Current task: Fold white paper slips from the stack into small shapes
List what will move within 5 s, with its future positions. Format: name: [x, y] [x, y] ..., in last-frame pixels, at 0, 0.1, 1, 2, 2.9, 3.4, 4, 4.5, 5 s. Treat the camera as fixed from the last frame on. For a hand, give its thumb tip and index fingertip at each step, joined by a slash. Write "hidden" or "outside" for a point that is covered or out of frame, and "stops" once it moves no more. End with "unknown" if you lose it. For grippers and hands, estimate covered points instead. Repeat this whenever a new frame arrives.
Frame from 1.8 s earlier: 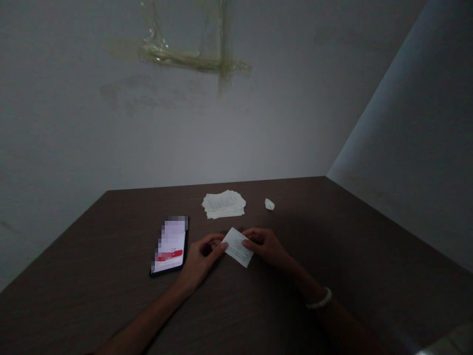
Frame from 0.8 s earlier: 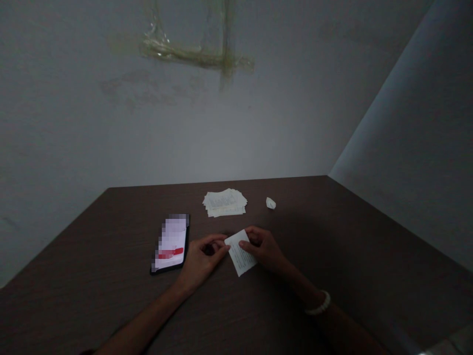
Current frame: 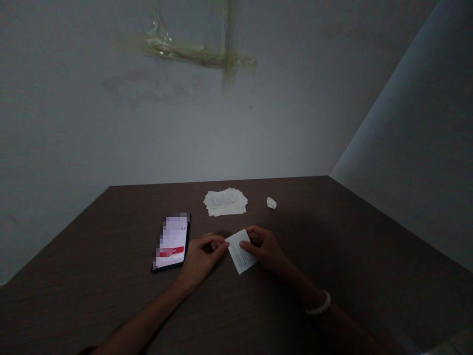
white printed paper slip: [241, 250] [241, 251] [241, 250] [240, 251] [241, 259] [241, 260] [240, 256] [240, 250] [231, 237]
right hand: [240, 245]/[240, 239] [241, 245]/[240, 239] [240, 243]/[240, 238] [240, 244]/[240, 239] [244, 239]/[242, 243] [244, 240]/[244, 244] [245, 236]/[245, 240] [246, 232]/[245, 229] [240, 245]/[237, 249]

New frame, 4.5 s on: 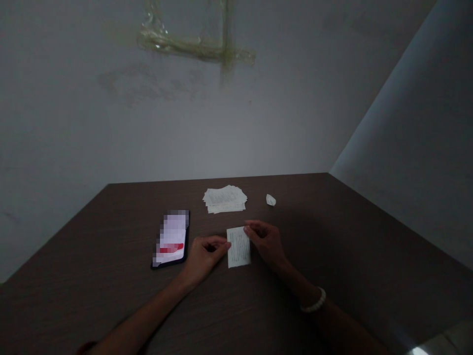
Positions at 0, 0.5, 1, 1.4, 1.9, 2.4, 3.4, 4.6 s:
white printed paper slip: [239, 247] [230, 234] [234, 227] stops
left hand: [232, 244]/[232, 248] [224, 235]/[223, 235] [228, 239]/[228, 244] [228, 240]/[228, 249] [230, 242]/[229, 248] [229, 241]/[229, 250] stops
right hand: [245, 229]/[244, 226] [239, 241]/[236, 245] [241, 235]/[238, 239] [241, 234]/[238, 240] [241, 234]/[238, 240] [241, 234]/[238, 238] [241, 235]/[238, 239] [241, 239]/[242, 245]

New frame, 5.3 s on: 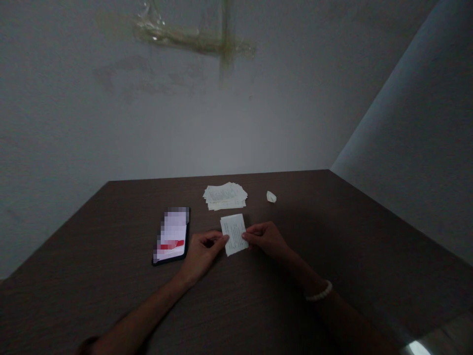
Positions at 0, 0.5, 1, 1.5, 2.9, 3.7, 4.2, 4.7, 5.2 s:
white printed paper slip: [234, 235] [234, 236] [236, 239] [236, 240] [239, 247] [237, 239] [237, 242] [237, 244] [236, 250]

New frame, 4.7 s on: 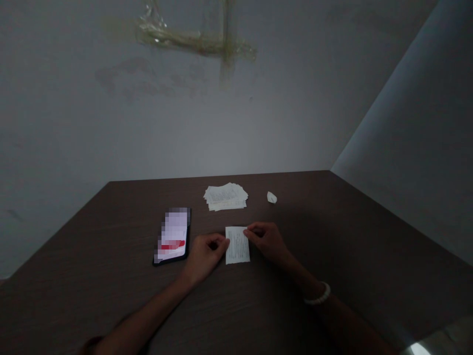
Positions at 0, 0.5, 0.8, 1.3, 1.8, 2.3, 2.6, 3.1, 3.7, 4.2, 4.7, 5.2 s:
white printed paper slip: [237, 245] [237, 250] [237, 251] [237, 250] [237, 250] [237, 251] [237, 251] [237, 247] [246, 241] stops
left hand: [230, 240]/[229, 249] [226, 247]/[225, 245] [229, 248]/[234, 246] [229, 252]/[232, 249] [229, 252]/[234, 246] [228, 255]/[231, 250] [229, 259]/[231, 250] [226, 256]/[233, 246] [228, 257]/[241, 250] [226, 268]/[242, 255] stops
right hand: [244, 233]/[244, 234] [245, 240]/[246, 239] [244, 239]/[243, 239] [244, 240]/[245, 240] [246, 243]/[246, 240] [248, 257]/[245, 238] [249, 265]/[245, 238] [250, 256]/[251, 245] [261, 259]/[253, 250] stops

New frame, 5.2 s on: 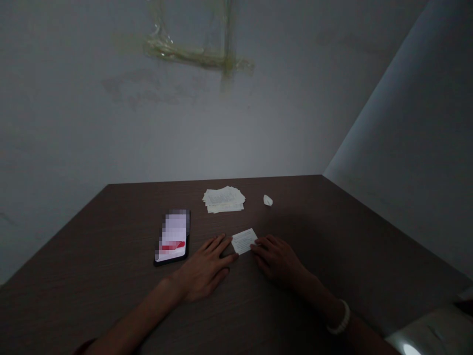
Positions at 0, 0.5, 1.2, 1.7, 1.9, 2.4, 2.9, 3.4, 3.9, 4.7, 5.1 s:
white printed paper slip: [244, 242] [244, 241] [243, 240] [244, 241] [245, 240] [244, 240] [245, 241] [234, 245] [231, 245] [233, 242] [232, 242]
left hand: [226, 270]/[239, 257] [227, 270]/[241, 257] [226, 270]/[241, 255] [226, 270]/[239, 256] [226, 271]/[239, 256] [227, 272]/[240, 256] [227, 273]/[238, 257] [224, 250]/[226, 251] [225, 255]/[231, 246] [226, 256]/[229, 251] [227, 253]/[229, 252]
right hand: [258, 257]/[251, 249] [259, 258]/[251, 249] [256, 261]/[239, 255] [280, 251]/[262, 244] [278, 250]/[262, 245] [256, 260]/[243, 253] [277, 250]/[265, 246] [242, 252]/[238, 237] [243, 248]/[237, 243] [245, 240]/[241, 235] [243, 251]/[238, 246]

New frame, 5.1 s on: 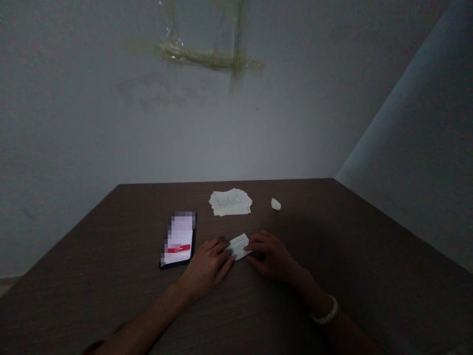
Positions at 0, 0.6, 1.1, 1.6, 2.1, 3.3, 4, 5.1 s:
white printed paper slip: [239, 247] [238, 247] [235, 254] [239, 260] [238, 261] [238, 264] [240, 263] [237, 244]
left hand: [233, 259]/[235, 258] [230, 262]/[233, 261] [232, 267]/[237, 253] [231, 262]/[236, 263] [230, 262]/[236, 245] [234, 274]/[243, 260] [234, 272]/[243, 267] [227, 255]/[233, 251]
right hand: [250, 257]/[245, 251] [251, 248]/[247, 250] [248, 259]/[243, 261] [247, 255]/[243, 243] [247, 256]/[245, 247] [250, 255]/[246, 256] [247, 260]/[245, 257] [248, 241]/[247, 242]

